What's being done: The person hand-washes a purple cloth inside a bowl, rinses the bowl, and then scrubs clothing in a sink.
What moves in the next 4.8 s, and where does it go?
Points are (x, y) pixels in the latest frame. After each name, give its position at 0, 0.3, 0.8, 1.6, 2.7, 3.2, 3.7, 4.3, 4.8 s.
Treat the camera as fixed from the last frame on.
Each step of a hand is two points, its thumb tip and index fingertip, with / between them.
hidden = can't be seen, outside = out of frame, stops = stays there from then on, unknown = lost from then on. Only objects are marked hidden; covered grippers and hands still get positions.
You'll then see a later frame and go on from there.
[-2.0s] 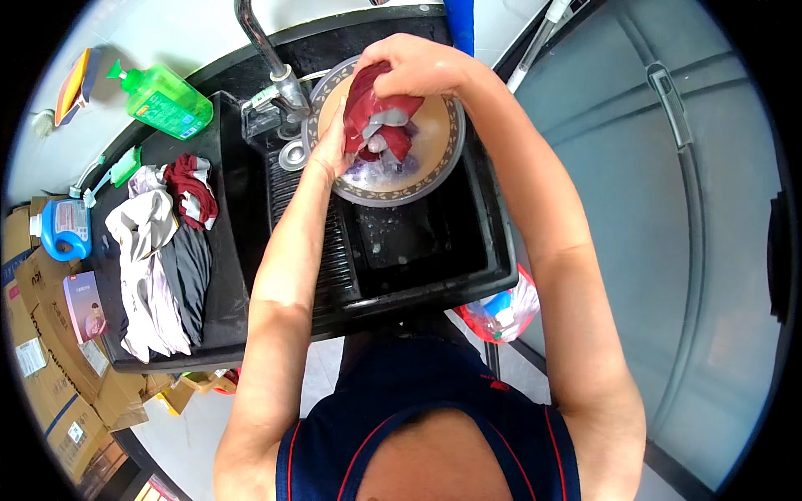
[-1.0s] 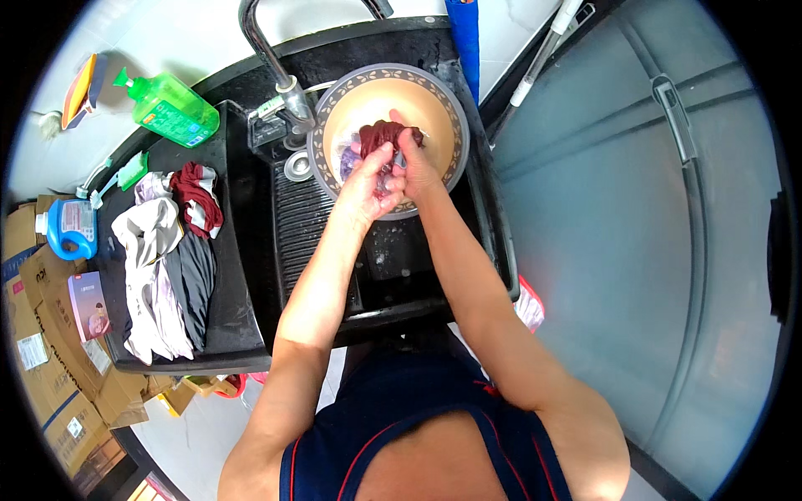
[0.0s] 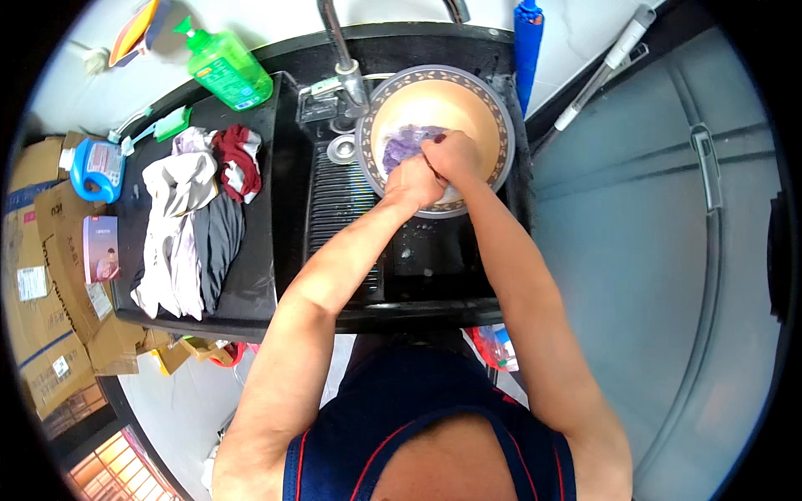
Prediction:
maroon and grey garment: (430, 154) (398, 153) (200, 111) (206, 113) stops
purple cloth: (406, 148) (406, 148) (391, 149) (417, 139) (433, 143) (413, 137) (428, 172) (432, 149) (432, 152)
left hand: (443, 176)/(434, 170) (390, 179)/(366, 162) (203, 96)/(216, 96) (399, 146)/(395, 155) (405, 145)/(400, 134) (390, 124)/(408, 135) (408, 133)/(421, 135) (390, 148)/(393, 125) (375, 132)/(370, 123)
right hand: (428, 143)/(435, 144) (430, 129)/(441, 136) (433, 157)/(434, 163) (415, 182)/(433, 140) (446, 145)/(456, 134) (390, 145)/(389, 142) (402, 133)/(405, 138) (413, 167)/(424, 152) (465, 150)/(470, 143)

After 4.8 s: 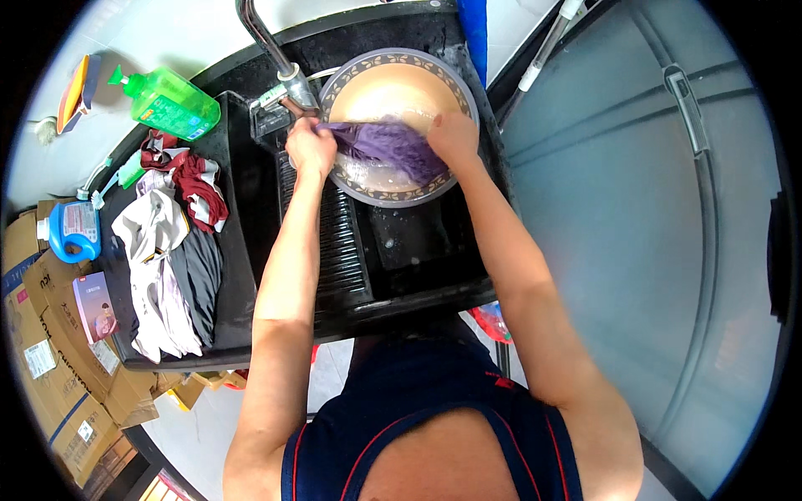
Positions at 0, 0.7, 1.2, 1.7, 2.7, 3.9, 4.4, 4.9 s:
purple cloth: (386, 144) (349, 146) (367, 160) (371, 140) (377, 158) (356, 143) (380, 150) (390, 124)
left hand: (333, 130)/(327, 122) (354, 117)/(374, 122) (362, 126)/(381, 131) (362, 148)/(341, 123) (366, 126)/(379, 126) (357, 123)/(369, 128) (365, 122)/(377, 125) (325, 107)/(334, 117)
right hand: (430, 130)/(434, 122) (346, 144)/(350, 137) (356, 129)/(365, 128) (386, 173)/(387, 129) (365, 129)/(376, 128) (330, 170)/(338, 164) (393, 111)/(393, 117) (449, 84)/(442, 85)

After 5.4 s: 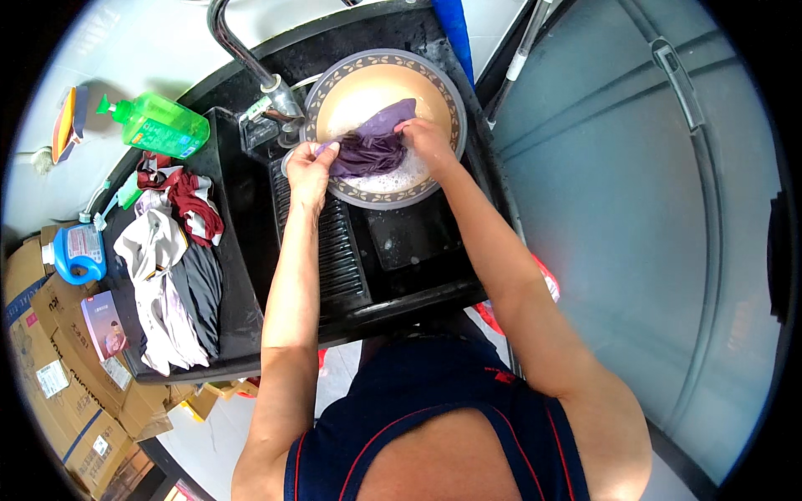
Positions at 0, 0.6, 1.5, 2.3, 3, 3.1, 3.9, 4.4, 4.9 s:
purple cloth: (372, 145) (366, 136) (355, 132) (365, 121) (351, 136) (363, 166) (358, 136) (382, 138) (378, 126)
left hand: (339, 143)/(331, 152) (333, 97)/(323, 99) (343, 122)/(359, 115) (358, 130)/(359, 137) (353, 123)/(366, 125) (355, 121)/(369, 123) (330, 115)/(339, 101) (334, 135)/(335, 127) (340, 126)/(351, 123)
right hand: (408, 126)/(400, 130) (385, 118)/(390, 102) (324, 162)/(337, 169) (373, 155)/(378, 121) (339, 140)/(347, 144) (350, 127)/(356, 132) (371, 136)/(379, 134) (406, 98)/(394, 98) (412, 63)/(422, 78)

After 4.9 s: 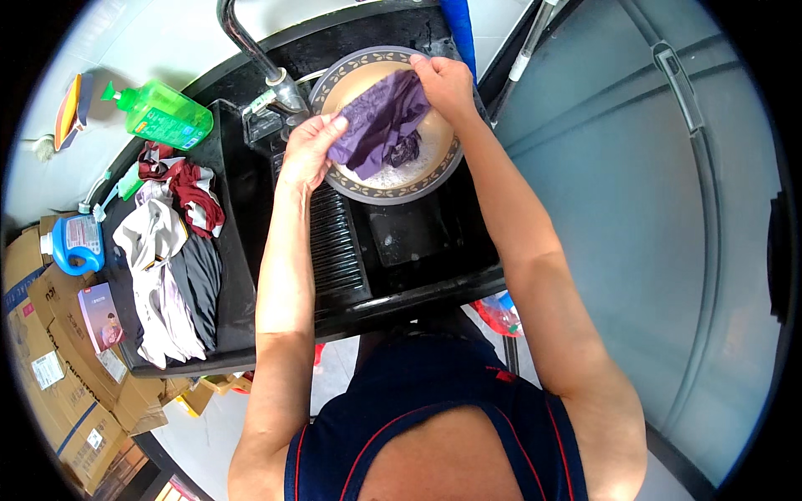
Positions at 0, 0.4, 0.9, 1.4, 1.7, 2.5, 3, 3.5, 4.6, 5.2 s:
purple cloth: (380, 123) (379, 115) (395, 134) (398, 125) (386, 123) (356, 121) (377, 136) (380, 154) (367, 134) (364, 129)
left hand: (342, 122)/(352, 119) (320, 116)/(309, 114) (355, 99)/(343, 92) (364, 127)/(357, 135) (332, 120)/(341, 126) (319, 84)/(331, 81) (352, 129)/(372, 150) (368, 134)/(385, 137) (355, 136)/(350, 141) (342, 116)/(367, 120)
right hand: (414, 61)/(424, 76) (420, 54)/(416, 67) (401, 126)/(386, 124) (403, 85)/(387, 90) (406, 83)/(397, 81) (364, 79)/(357, 67) (393, 127)/(396, 121) (381, 119)/(385, 133) (409, 140)/(417, 132) (335, 156)/(336, 153)

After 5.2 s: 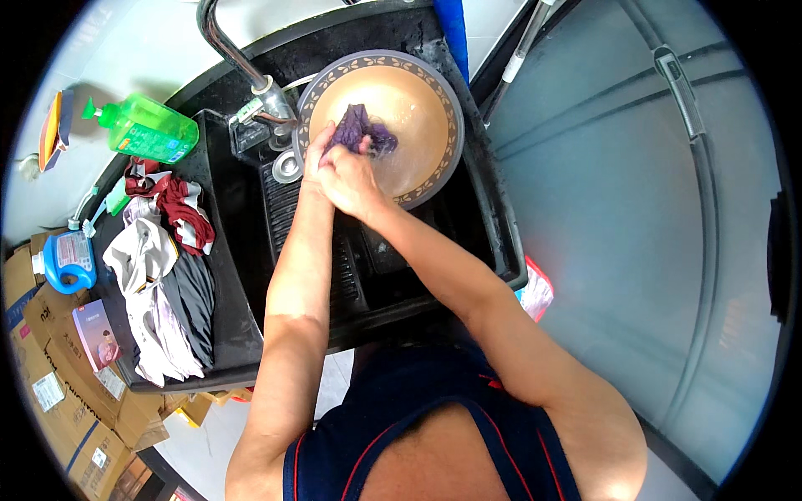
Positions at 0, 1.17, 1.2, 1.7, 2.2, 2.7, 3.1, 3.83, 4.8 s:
purple cloth: (355, 135) (331, 151) (340, 149) (359, 170) (365, 141) (340, 147) (360, 167) (367, 146) (346, 187)
left hand: (331, 123)/(358, 126) (315, 123)/(346, 123) (318, 121)/(347, 121) (347, 137)/(362, 135) (346, 134)/(333, 134) (334, 141)/(351, 132) (345, 135)/(356, 138) (341, 143)/(340, 138) (341, 135)/(355, 138)
right hand: (325, 165)/(327, 162) (331, 152)/(329, 144) (327, 156)/(327, 149) (349, 133)/(356, 135) (362, 175)/(364, 140) (314, 172)/(326, 167) (362, 134)/(367, 136) (395, 150)/(389, 135) (334, 154)/(338, 153)

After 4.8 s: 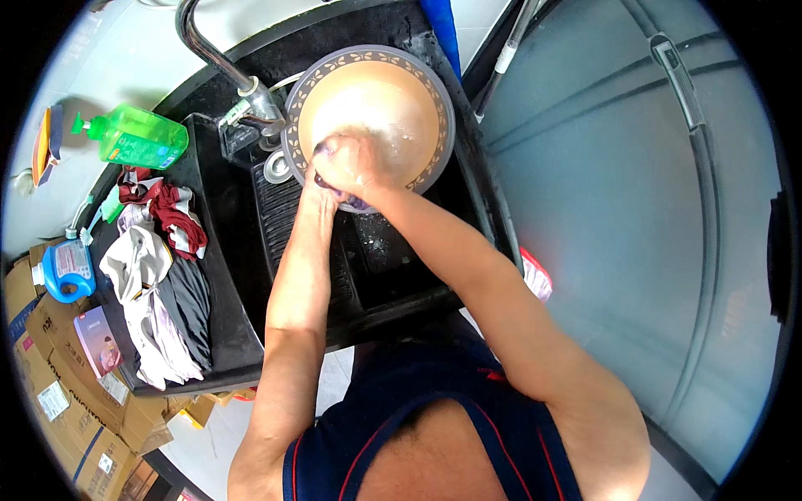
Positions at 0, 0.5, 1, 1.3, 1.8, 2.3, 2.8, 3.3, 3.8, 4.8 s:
purple cloth: (338, 185) (362, 142) (335, 152) (333, 146) (348, 142) (371, 147) (352, 121) (344, 151) (364, 148) (363, 146)
left hand: (332, 134)/(346, 136) (344, 142)/(324, 134) (326, 131)/(347, 132) (324, 138)/(341, 135) (331, 159)/(318, 132) (346, 157)/(350, 144) (328, 121)/(361, 120) (329, 136)/(347, 131) (335, 136)/(372, 138) (379, 161)/(364, 148)
right hand: (325, 154)/(329, 152) (369, 163)/(375, 125) (309, 185)/(311, 177) (312, 168)/(321, 168) (382, 150)/(374, 122) (370, 171)/(367, 162) (351, 104)/(355, 99) (349, 183)/(348, 167) (382, 114)/(344, 108) (353, 145)/(362, 143)

